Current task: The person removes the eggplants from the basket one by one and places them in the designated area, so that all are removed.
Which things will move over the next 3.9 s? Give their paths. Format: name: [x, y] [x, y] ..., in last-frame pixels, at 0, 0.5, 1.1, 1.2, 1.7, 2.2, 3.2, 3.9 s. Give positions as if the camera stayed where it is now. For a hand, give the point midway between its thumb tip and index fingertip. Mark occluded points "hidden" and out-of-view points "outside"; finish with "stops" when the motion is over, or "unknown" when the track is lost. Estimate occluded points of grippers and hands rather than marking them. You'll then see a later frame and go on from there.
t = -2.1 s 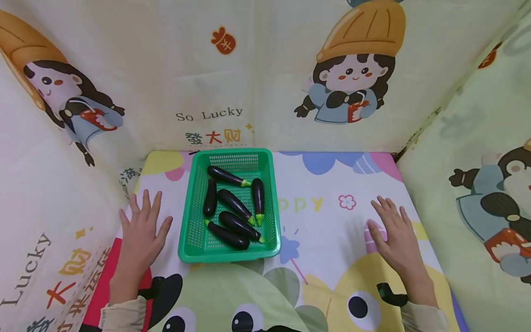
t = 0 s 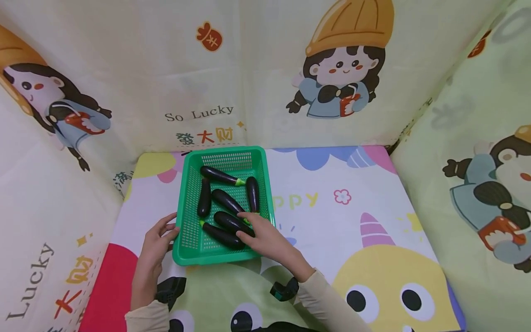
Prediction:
dark purple eggplant: [232, 223] [230, 223] [230, 221] [230, 221] [230, 221] [231, 221] [228, 211] [241, 191]
right hand: [235, 225] [232, 228] [233, 228] [234, 228] [237, 229] [239, 226] [232, 220] [249, 200]

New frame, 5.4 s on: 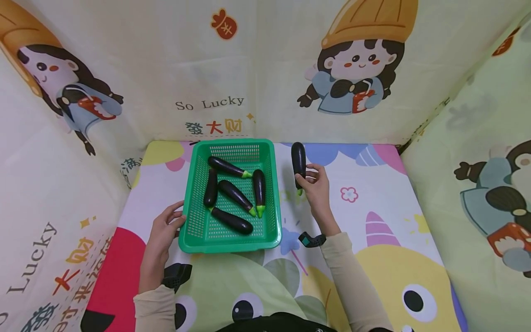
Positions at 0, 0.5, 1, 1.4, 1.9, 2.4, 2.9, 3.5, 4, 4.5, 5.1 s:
right hand: [302, 171] [301, 173] [302, 173] [302, 174] [302, 178] [303, 178] [300, 174] [268, 183] [246, 198] [235, 213] [235, 221]

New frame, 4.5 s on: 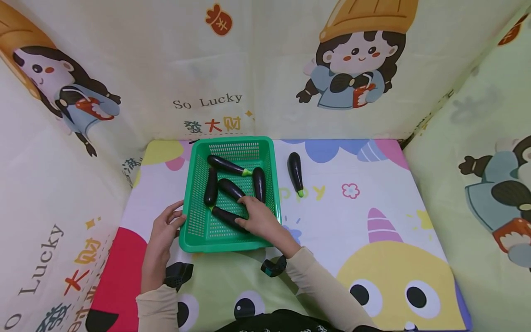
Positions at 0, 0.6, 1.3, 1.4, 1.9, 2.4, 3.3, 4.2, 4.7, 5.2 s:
dark purple eggplant: [229, 218] [229, 218] [228, 219] [228, 219] [227, 220] [228, 214] [244, 185] [289, 165] [306, 167] [312, 170]
right hand: [235, 212] [235, 220] [235, 224] [235, 224] [235, 223] [237, 219] [258, 194] [298, 175] [312, 177] [317, 179]

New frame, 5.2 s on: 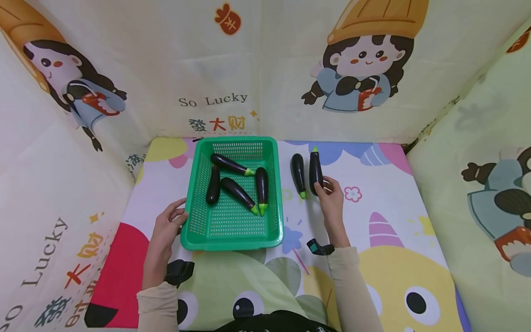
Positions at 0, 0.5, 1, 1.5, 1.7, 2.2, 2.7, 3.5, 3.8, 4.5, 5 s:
right hand: [320, 181] [319, 183] [319, 183] [320, 183] [320, 183] [316, 178] [292, 176] [250, 175] [240, 179] [236, 189] [236, 189]

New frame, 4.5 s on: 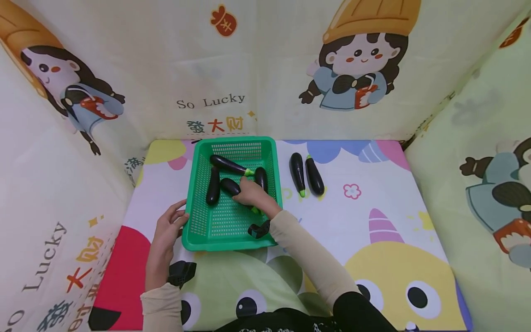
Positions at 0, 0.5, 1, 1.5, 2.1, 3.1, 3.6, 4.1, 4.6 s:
dark purple eggplant: [236, 191] [235, 193] [235, 192] [234, 192] [249, 179] [295, 170] [313, 169] [327, 171] [329, 172]
right hand: [235, 189] [236, 189] [235, 194] [234, 188] [252, 176] [300, 167] [318, 166] [332, 168] [336, 171]

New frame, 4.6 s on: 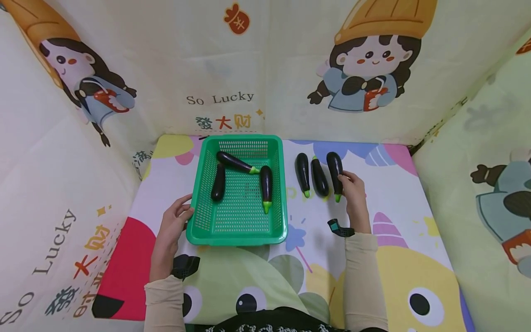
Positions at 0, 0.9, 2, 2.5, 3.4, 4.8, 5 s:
right hand: [342, 172] [341, 180] [340, 168] [320, 165] [274, 153] [240, 160] [241, 162]

